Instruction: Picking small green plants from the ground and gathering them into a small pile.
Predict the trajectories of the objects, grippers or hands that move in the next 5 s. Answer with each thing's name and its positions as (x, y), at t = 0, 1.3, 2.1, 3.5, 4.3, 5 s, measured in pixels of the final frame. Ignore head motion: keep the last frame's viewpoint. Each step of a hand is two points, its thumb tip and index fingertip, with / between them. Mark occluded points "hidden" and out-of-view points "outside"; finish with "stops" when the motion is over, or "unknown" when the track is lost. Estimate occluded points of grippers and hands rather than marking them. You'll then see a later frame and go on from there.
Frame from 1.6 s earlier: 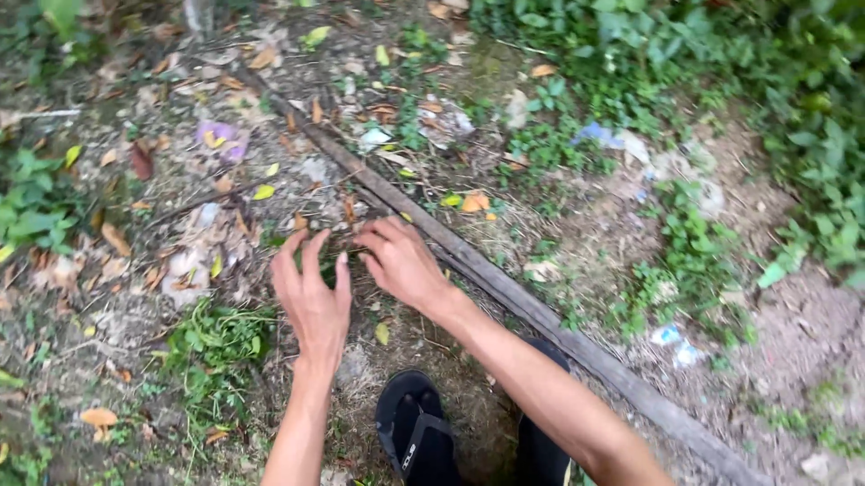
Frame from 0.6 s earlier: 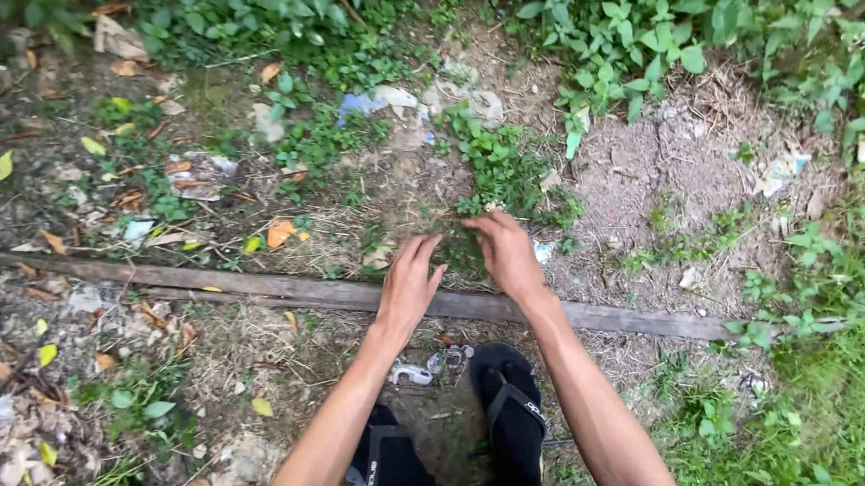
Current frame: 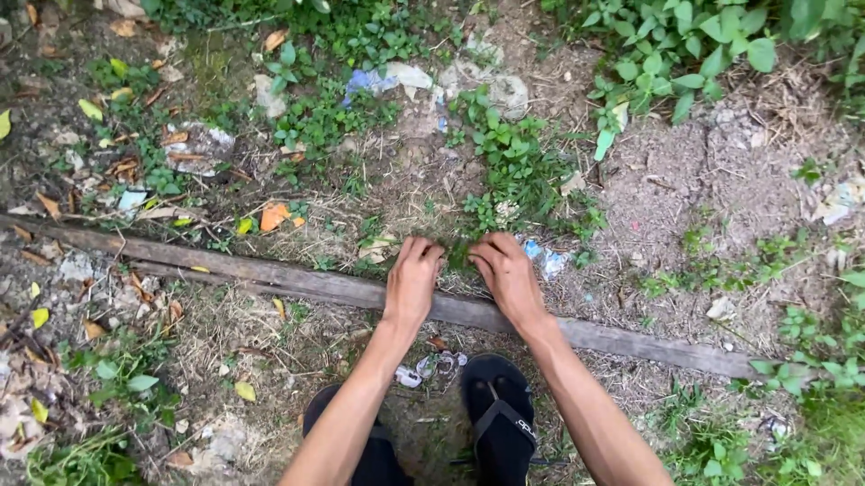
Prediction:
leafy green weed clump: (458, 254) (434, 241) (422, 250) (129, 356) (100, 410) hidden
left hand: (434, 263)/(440, 249) (426, 248)/(424, 238) (411, 260)/(409, 239) (151, 377)/(132, 372) (85, 431)/(48, 424) (400, 251)/(395, 227)
right hand: (474, 262)/(472, 250) (440, 245)/(436, 232) (433, 249)/(424, 241) (146, 353)/(131, 340) (151, 386)/(121, 381) (423, 253)/(412, 230)

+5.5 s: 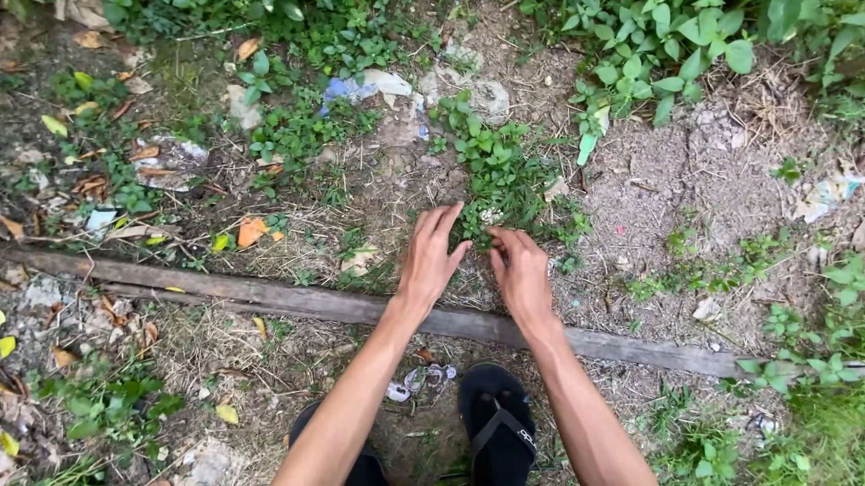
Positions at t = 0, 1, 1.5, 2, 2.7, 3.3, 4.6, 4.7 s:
tiny green sprig: (477, 235) (473, 244) (391, 212) (383, 217) (387, 199) stops
left hand: (467, 246)/(456, 202) (459, 242)/(465, 235) (375, 218)/(373, 202) (349, 232)/(358, 211) (367, 295)/(363, 275) (372, 290)/(371, 282) (373, 250)/(367, 236) (383, 273)/(372, 253)
right hand: (494, 253)/(491, 227) (484, 243)/(477, 234) (396, 216)/(392, 203) (397, 223)/(373, 199) (380, 298)/(373, 274) (392, 287)/(385, 283) (401, 233)/(397, 222) (403, 253)/(399, 244)

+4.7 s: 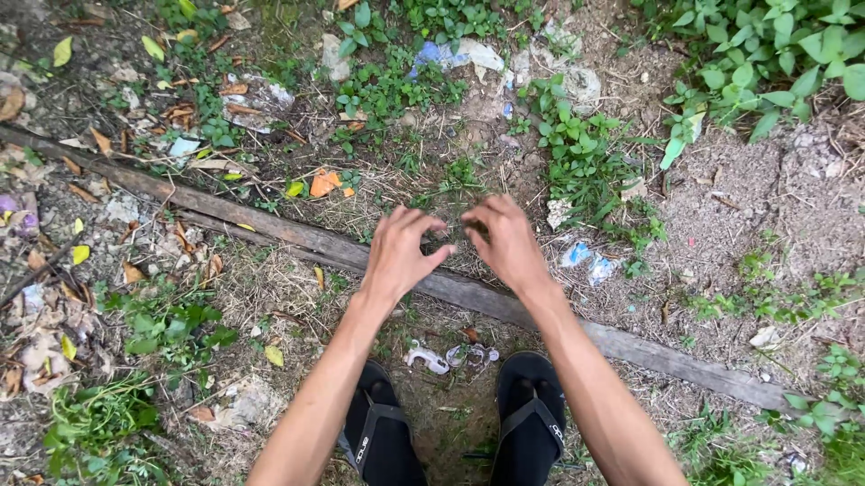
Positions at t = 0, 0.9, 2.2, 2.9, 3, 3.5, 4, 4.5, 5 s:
small-leaved green sprig: hidden hidden hidden (660, 244) (651, 242) (635, 172) (461, 165) (477, 161) hidden
left hand: (449, 247)/(441, 225) (461, 229)/(457, 221) (580, 211)/(587, 191) (644, 240)/(652, 234) (640, 239)/(647, 234) (618, 169)/(623, 149) (449, 178)/(449, 171) (463, 177)/(469, 152) (621, 215)/(634, 187)
right hand: (472, 230)/(470, 221) (472, 233)/(470, 221) (602, 207)/(603, 191) (646, 257)/(658, 236) (644, 255)/(651, 239) (629, 184)/(636, 171) (467, 180)/(474, 164) (489, 189)/(488, 172) (665, 215)/(675, 198)

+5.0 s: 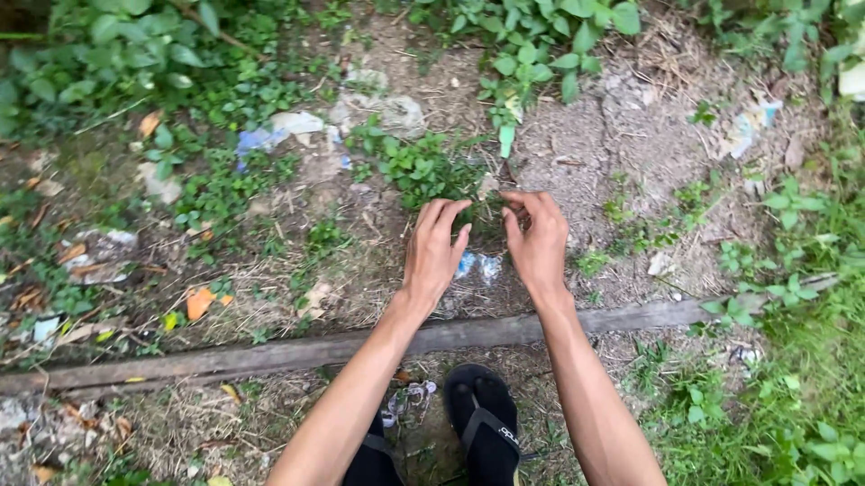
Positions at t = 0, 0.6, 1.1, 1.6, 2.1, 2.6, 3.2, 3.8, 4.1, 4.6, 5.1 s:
thin green sprig: hidden (500, 203) (455, 196) (303, 255) hidden hidden hidden hidden hidden hidden hidden
small grass sprig: hidden hidden hidden hidden hidden (460, 212) (449, 214) (448, 222) (393, 210) (309, 250) hidden
left hand: (469, 229)/(466, 202) (489, 210)/(493, 199) (448, 204)/(446, 191) (299, 264)/(296, 253) (333, 258)/(326, 241) (443, 223)/(440, 199) (423, 226)/(439, 205) (436, 233)/(439, 221) (385, 223)/(379, 213) (307, 262)/(300, 258) (337, 244)/(330, 230)
right hand: (505, 214)/(505, 197) (509, 206)/(510, 197) (467, 197)/(471, 186) (315, 258)/(311, 249) (351, 254)/(347, 240) (491, 215)/(485, 194) (460, 216)/(455, 200) (460, 226)/(460, 220) (405, 214)/(408, 202) (322, 255)/(314, 241) (375, 230)/(371, 220)

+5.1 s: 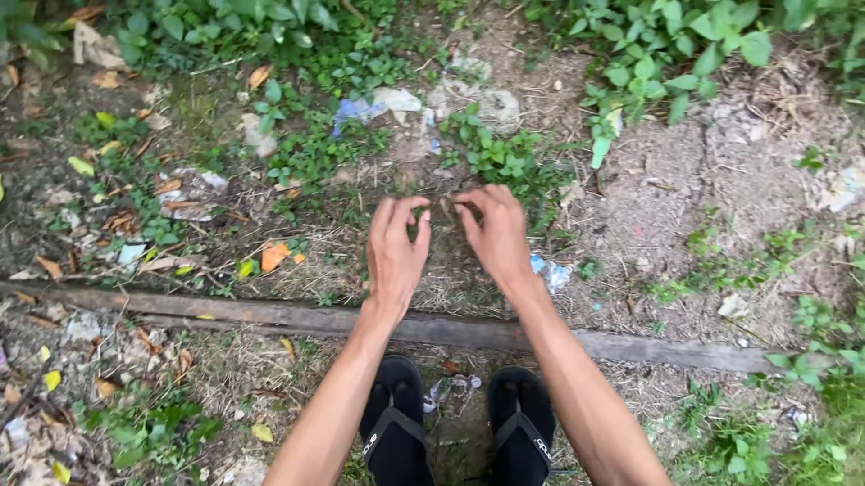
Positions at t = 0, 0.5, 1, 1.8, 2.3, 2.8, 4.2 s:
long-bladed grass tuft: (545, 180) (545, 180) (540, 194) (539, 219) (413, 199) (391, 207) (404, 207)
left hand: (423, 218)/(420, 202) (531, 210)/(535, 178) (526, 196)/(534, 178) (524, 211)/(528, 203) (402, 207)/(396, 200) (378, 221)/(372, 218) (494, 205)/(501, 197)
right hand: (460, 211)/(459, 201) (570, 208)/(582, 176) (552, 202)/(549, 182) (553, 220)/(553, 209) (426, 209)/(423, 193) (394, 223)/(406, 209) (513, 207)/(512, 200)

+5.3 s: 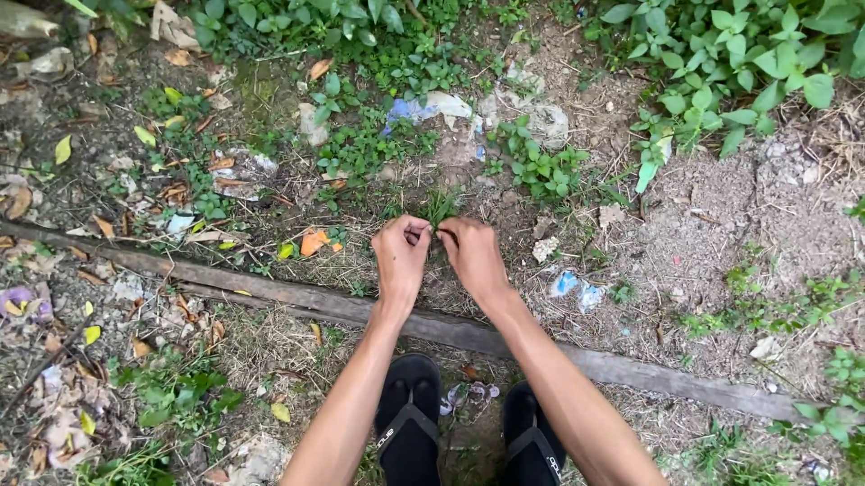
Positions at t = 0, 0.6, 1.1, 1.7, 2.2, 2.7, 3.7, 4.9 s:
broad-leaved green plant: (558, 177) (558, 177) (558, 177) (559, 196) (561, 176) (443, 207) (445, 219) (445, 219)
green sprig with pointed leaves: hidden hidden hidden hidden hidden (564, 167) (564, 167) (565, 194)
left hand: (427, 230)/(426, 225) (489, 208)/(492, 196) (548, 205)/(548, 181) (542, 202)/(549, 193) (546, 188)/(546, 176) (436, 222)/(437, 216) (545, 212)/(546, 199) (556, 196)/(563, 186)
right hand: (443, 236)/(439, 226) (521, 214)/(525, 204) (564, 207)/(584, 180) (575, 209)/(572, 199) (575, 193)/(583, 180) (462, 224)/(457, 211) (585, 198)/(590, 187) (568, 205)/(570, 197)

